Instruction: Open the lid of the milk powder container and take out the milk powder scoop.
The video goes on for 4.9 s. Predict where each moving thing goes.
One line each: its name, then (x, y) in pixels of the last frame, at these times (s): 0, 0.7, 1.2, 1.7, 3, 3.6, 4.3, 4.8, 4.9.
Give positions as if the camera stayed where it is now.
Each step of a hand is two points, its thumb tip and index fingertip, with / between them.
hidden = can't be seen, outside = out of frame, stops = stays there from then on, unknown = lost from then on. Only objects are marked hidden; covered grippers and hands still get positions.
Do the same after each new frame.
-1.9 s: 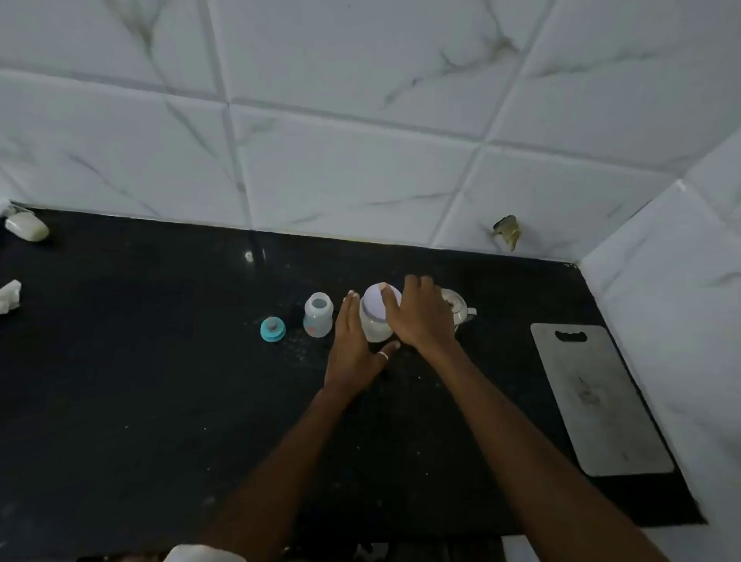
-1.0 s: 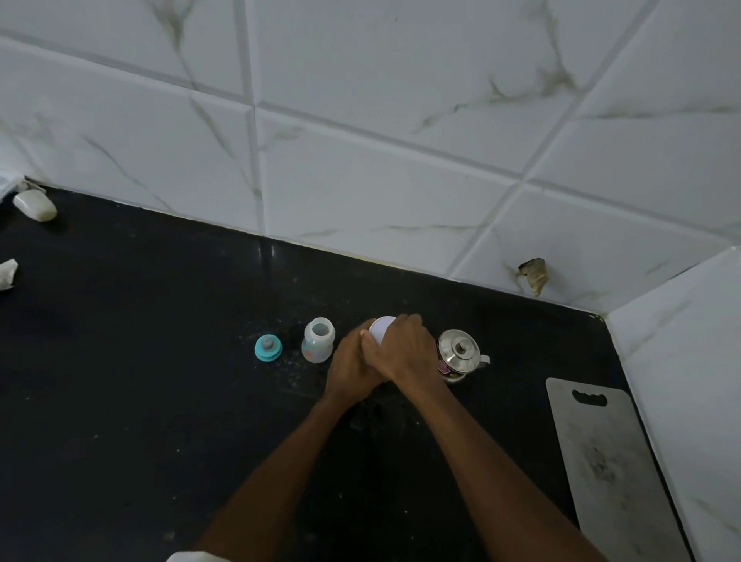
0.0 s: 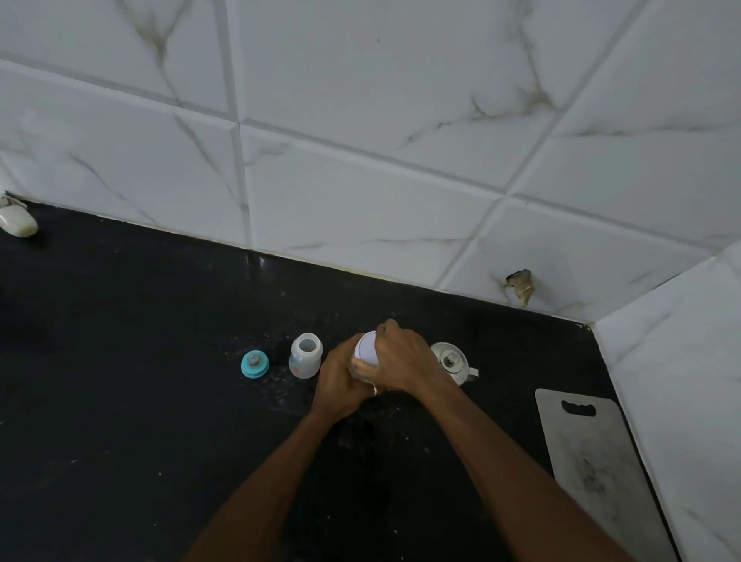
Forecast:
clear milk powder jar: (361, 371) (368, 370) (359, 372) (364, 371) (376, 362) (377, 362) (379, 349) (388, 337) (387, 336)
round lavender lid: (372, 348) (375, 349) (371, 346) (372, 358) (409, 441) (407, 459) stops
pale green scoop: hidden hidden hidden hidden (407, 370) (407, 370) (407, 370) (403, 344) (402, 341)
left hand: (359, 380)/(354, 357) (386, 387)/(380, 343) (370, 383)/(362, 347) (355, 378)/(349, 367) (394, 391)/(381, 346) (395, 394)/(380, 345) (398, 380)/(372, 322) (392, 373)/(379, 301) (393, 374)/(377, 302)
right hand: (353, 360)/(381, 340) (357, 349)/(383, 313) (354, 342)/(377, 344) (378, 385)/(357, 338) (389, 451)/(427, 412) (381, 461)/(423, 425) (416, 362)/(419, 348) (413, 338)/(412, 329) (413, 339)/(412, 332)

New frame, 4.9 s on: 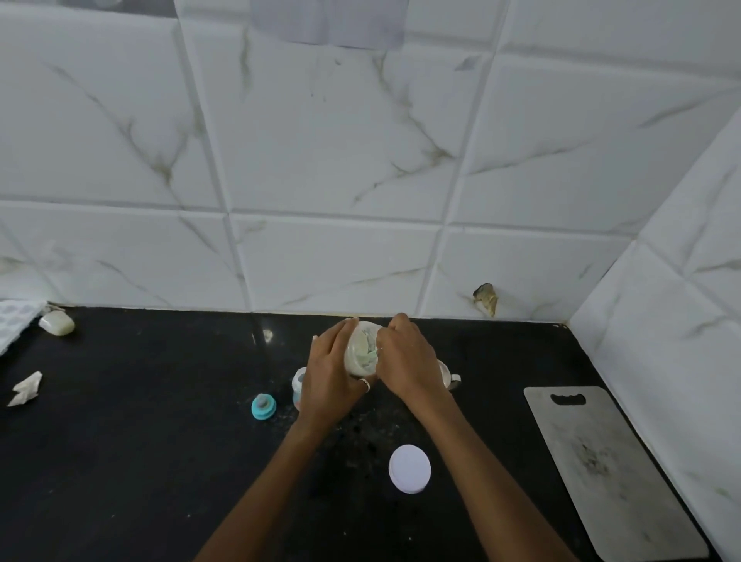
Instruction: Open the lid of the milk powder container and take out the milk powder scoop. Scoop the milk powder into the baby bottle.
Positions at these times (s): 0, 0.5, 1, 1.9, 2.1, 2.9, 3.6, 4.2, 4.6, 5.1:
clear milk powder jar: (362, 350) (361, 353) (361, 353) (357, 352) (356, 349) (370, 367) (373, 383) stops
pale green scoop: (369, 346) (364, 351) (362, 350) (364, 342) (372, 338) (398, 339) (401, 340) (372, 330) (373, 344) (376, 360)
left hand: (374, 381)/(350, 324) (375, 381)/(346, 324) (370, 383)/(347, 326) (374, 376)/(338, 324) (375, 373)/(336, 324) (396, 384)/(364, 353) (402, 404)/(342, 362) (309, 365)/(265, 345) (322, 405)/(290, 378) (315, 410)/(303, 381)
right hand: (384, 348)/(383, 343) (375, 372)/(377, 354) (367, 370)/(368, 360) (386, 344)/(385, 340) (397, 343)/(394, 338) (421, 352)/(419, 345) (424, 352)/(423, 345) (397, 340)/(397, 333) (400, 357)/(398, 351) (403, 371)/(402, 364)

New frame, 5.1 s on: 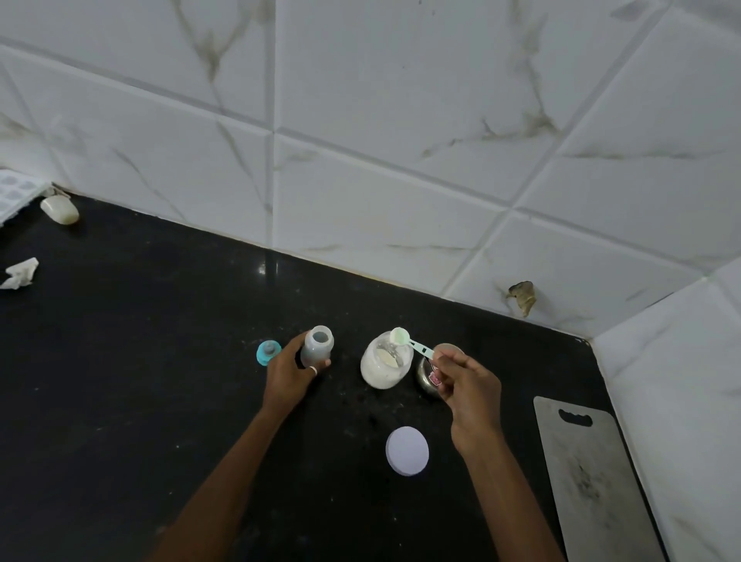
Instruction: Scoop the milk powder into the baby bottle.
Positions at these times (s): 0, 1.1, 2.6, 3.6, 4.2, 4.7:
pale green scoop: (412, 343) (523, 117) (480, 117) (469, 111) (469, 116) (472, 120)
clear baby bottle: (316, 346) (440, 188) (454, 159) (455, 160) (454, 163) (444, 168)
left hand: (323, 370)/(316, 337) (424, 217)/(387, 161) (436, 201)/(390, 136) (441, 197)/(390, 135) (441, 202)/(389, 143) (429, 206)/(385, 151)
right hand: (433, 358)/(434, 351) (569, 145)/(576, 141) (547, 136)/(538, 116) (544, 146)/(535, 117) (542, 155)/(530, 131) (551, 157)/(530, 140)

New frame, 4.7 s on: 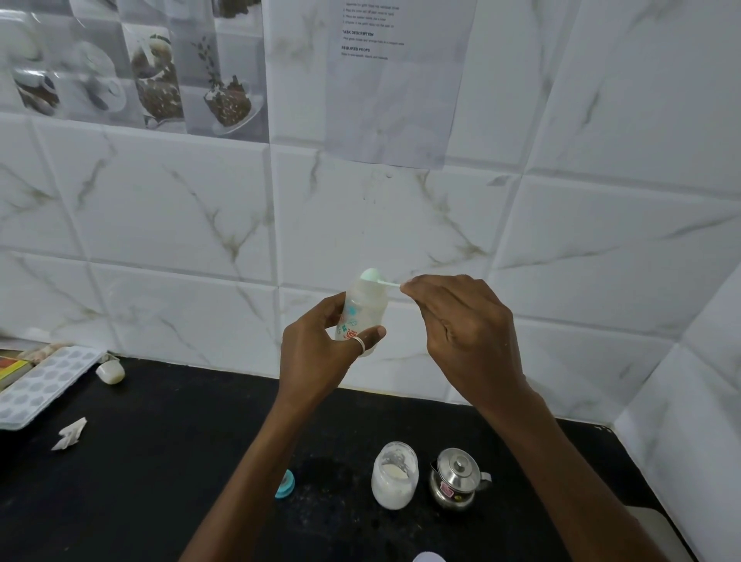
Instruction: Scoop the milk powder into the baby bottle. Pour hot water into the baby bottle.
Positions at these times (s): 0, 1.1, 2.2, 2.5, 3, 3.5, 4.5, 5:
pale green scoop: (380, 279) (417, 301) (402, 457) (399, 456) (395, 456) (402, 459) hidden hidden
clear baby bottle: (362, 312) (366, 335) (363, 415) (357, 415) (361, 417) (369, 419) (420, 421) (425, 436)
left hand: (379, 329)/(347, 296) (380, 354)/(353, 320) (373, 432)/(354, 402) (367, 432)/(348, 402) (370, 435)/(351, 404) (379, 439)/(359, 405) (434, 439)/(412, 405) (439, 456)/(418, 421)
right hand: (432, 292)/(418, 284) (452, 314)/(455, 303) (416, 447)/(408, 444) (400, 458)/(392, 450) (402, 455)/(393, 441) (410, 444)/(407, 438) (494, 448)/(489, 472) (476, 455)/(477, 491)

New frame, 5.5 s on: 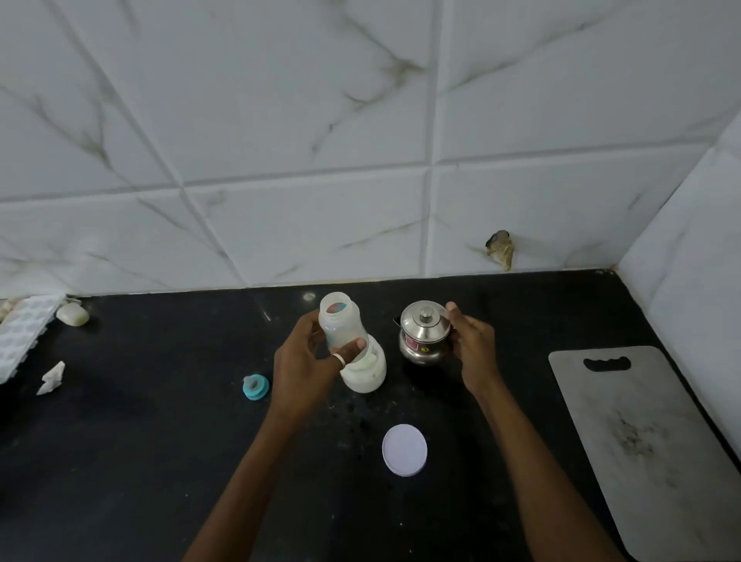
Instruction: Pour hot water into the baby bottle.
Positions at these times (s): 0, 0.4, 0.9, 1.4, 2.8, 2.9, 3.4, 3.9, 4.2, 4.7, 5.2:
clear baby bottle: (343, 324) (296, 262) (163, 126) (121, 87) (144, 96) (140, 94) (147, 102) (124, 100) (119, 99) (117, 102) (127, 101)
small steel kettle: (425, 331) (393, 218) outside outside outside outside outside outside outside hidden hidden
left hand: (361, 344)/(335, 312) (315, 281)/(284, 241) (176, 130)/(150, 76) (138, 95)/(95, 37) (166, 113)/(111, 50) (164, 114)/(109, 50) (171, 125)/(114, 60) (133, 123)/(107, 56) (133, 121)/(101, 53) (123, 123)/(102, 58) (150, 123)/(105, 58)
right hand: (445, 305)/(437, 326) (431, 163)/(429, 196) outside outside outside outside outside outside unknown

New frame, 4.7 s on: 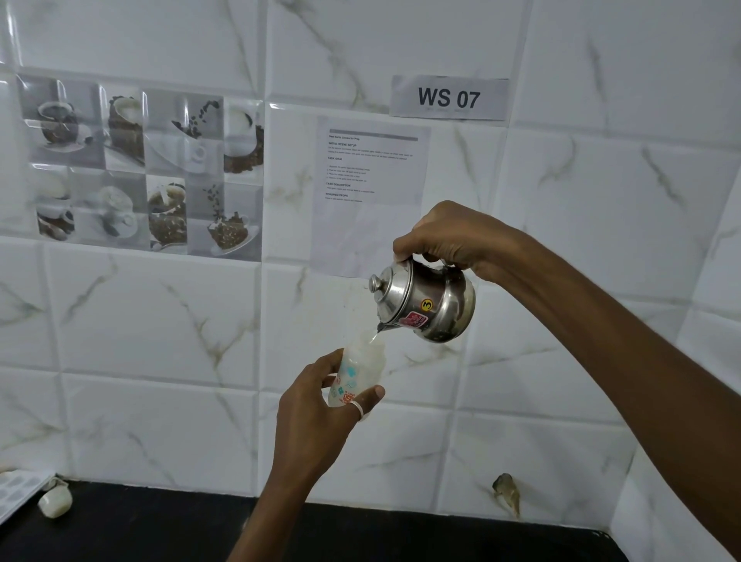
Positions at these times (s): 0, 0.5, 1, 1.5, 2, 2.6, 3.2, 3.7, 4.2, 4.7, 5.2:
clear baby bottle: (358, 373) (359, 372) (359, 373) (357, 374) (359, 375) (363, 378) (373, 378) (384, 380) (394, 386) (406, 467) (411, 551)
small steel kettle: (426, 300) (426, 300) (423, 302) (419, 303) (420, 304) (424, 311) (435, 321) (445, 345) (470, 369) (488, 468) outside
left hand: (376, 390)/(343, 347) (379, 389)/(345, 348) (377, 390)/(345, 348) (374, 389)/(342, 350) (377, 390)/(345, 350) (382, 391)/(349, 354) (391, 392)/(359, 354) (402, 388)/(376, 355) (413, 395)/(384, 362) (424, 486)/(401, 447) outside/(403, 528)
right hand: (398, 258)/(432, 242) (397, 257)/(431, 237) (394, 261)/(428, 241) (390, 263)/(422, 244) (391, 266)/(422, 246) (395, 273)/(429, 255) (418, 276)/(442, 272) (466, 308)/(487, 320) (499, 342)/(517, 361) (511, 433)/(531, 464) outside

